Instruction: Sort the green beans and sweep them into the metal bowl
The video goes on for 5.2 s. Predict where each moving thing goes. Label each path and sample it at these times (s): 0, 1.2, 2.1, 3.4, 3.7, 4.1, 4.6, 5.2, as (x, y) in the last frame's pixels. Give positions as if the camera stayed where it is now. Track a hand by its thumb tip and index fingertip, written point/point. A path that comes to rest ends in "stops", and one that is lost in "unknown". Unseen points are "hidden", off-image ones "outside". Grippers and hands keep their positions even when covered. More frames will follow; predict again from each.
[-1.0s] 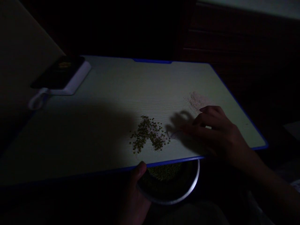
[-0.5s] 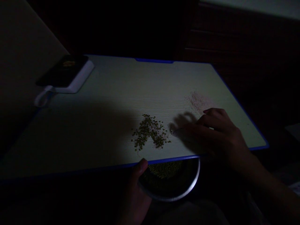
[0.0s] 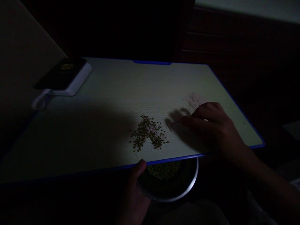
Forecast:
clear plastic protractor: (181, 125) (182, 137) (176, 137) (173, 145) (171, 145) (170, 149) (174, 160) (177, 131)
right hand: (189, 125)/(183, 121) (192, 138)/(184, 135) (186, 138)/(177, 137) (183, 145)/(176, 145) (178, 146)/(170, 144) (178, 149)/(169, 146) (188, 157)/(179, 159) (188, 138)/(185, 144)

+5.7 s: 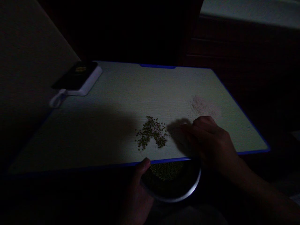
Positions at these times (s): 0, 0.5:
clear plastic protractor: (180, 129) (192, 120)
right hand: (188, 134)/(184, 138) (199, 123)/(191, 122)

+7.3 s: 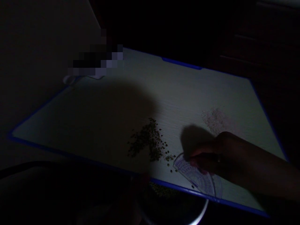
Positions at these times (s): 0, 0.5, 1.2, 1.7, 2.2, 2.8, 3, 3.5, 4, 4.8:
clear plastic protractor: (198, 176) (194, 173) (180, 178) (189, 179) (206, 158) (195, 157) (196, 150) (193, 159) (201, 166) (201, 167)
metal bowl: hidden hidden (173, 202) (174, 203) (174, 202) (172, 198) (171, 199) (167, 196) (166, 195) (168, 198)
right hand: (195, 164)/(190, 168) (190, 160)/(188, 166) (177, 171)/(174, 175) (183, 172)/(183, 175) (203, 149)/(199, 149) (192, 150)/(188, 149) (192, 140)/(185, 139) (185, 151)/(180, 149) (191, 156)/(185, 155) (192, 158)/(185, 158)

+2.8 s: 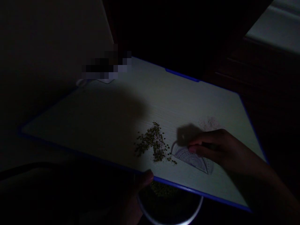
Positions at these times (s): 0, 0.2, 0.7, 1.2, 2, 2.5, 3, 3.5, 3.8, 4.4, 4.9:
clear plastic protractor: (193, 159) (193, 152) (191, 161) (198, 166) (198, 168) (194, 181) (195, 179) (193, 177) (196, 175) (199, 170) (192, 182)
metal bowl: (170, 199) (170, 199) (165, 197) (164, 197) (166, 199) stops
left hand: (150, 171)/(152, 159) (149, 172)/(152, 158) (149, 168)/(147, 150) (148, 168)/(141, 153) (148, 170)/(143, 151) (147, 168)/(146, 151) (148, 169)/(144, 149) (150, 170)/(145, 149) (150, 169)/(143, 152) (150, 169)/(144, 152) (148, 169)/(146, 154)
right hand: (191, 152)/(186, 152) (190, 143)/(184, 143) (185, 153)/(179, 151) (190, 157)/(184, 157) (191, 159)/(184, 159) (187, 173)/(181, 172) (187, 171)/(183, 170) (186, 171)/(181, 169) (187, 166)/(183, 165) (190, 162)/(185, 161) (186, 177)/(182, 174)

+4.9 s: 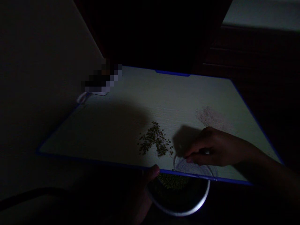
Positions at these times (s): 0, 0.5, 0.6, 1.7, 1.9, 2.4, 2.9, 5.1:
clear plastic protractor: (196, 168) (193, 167) (192, 163) (192, 167) (190, 168) (189, 157) (192, 161) (186, 165)
left hand: (156, 165)/(152, 153) (157, 165)/(157, 153) (156, 164)/(153, 151) (157, 166)/(156, 150) (157, 165)/(157, 151) (157, 166)/(153, 150) (156, 166)/(155, 151) (156, 168)/(158, 149)
right hand: (189, 164)/(186, 163) (184, 163)/(180, 162) (185, 155)/(183, 156) (186, 163)/(182, 163) (184, 164)/(179, 163) (184, 150)/(180, 149) (185, 155)/(180, 155) (181, 164)/(175, 163)

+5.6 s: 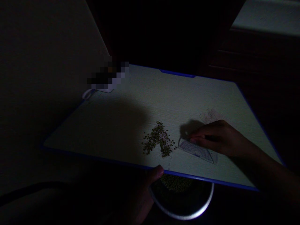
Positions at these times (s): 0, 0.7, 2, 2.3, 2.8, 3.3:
clear plastic protractor: (198, 151) (190, 157) (195, 160) (196, 165) (198, 169) (185, 169)
left hand: (160, 166)/(159, 148) (158, 165)/(157, 150) (155, 166)/(152, 153) (158, 164)/(156, 150) (159, 166)/(158, 152) (159, 166)/(159, 154)
right hand: (193, 143)/(189, 142) (185, 152)/(178, 151) (190, 157)/(186, 157) (189, 161)/(185, 161) (190, 165)/(187, 165) (181, 167)/(178, 168)

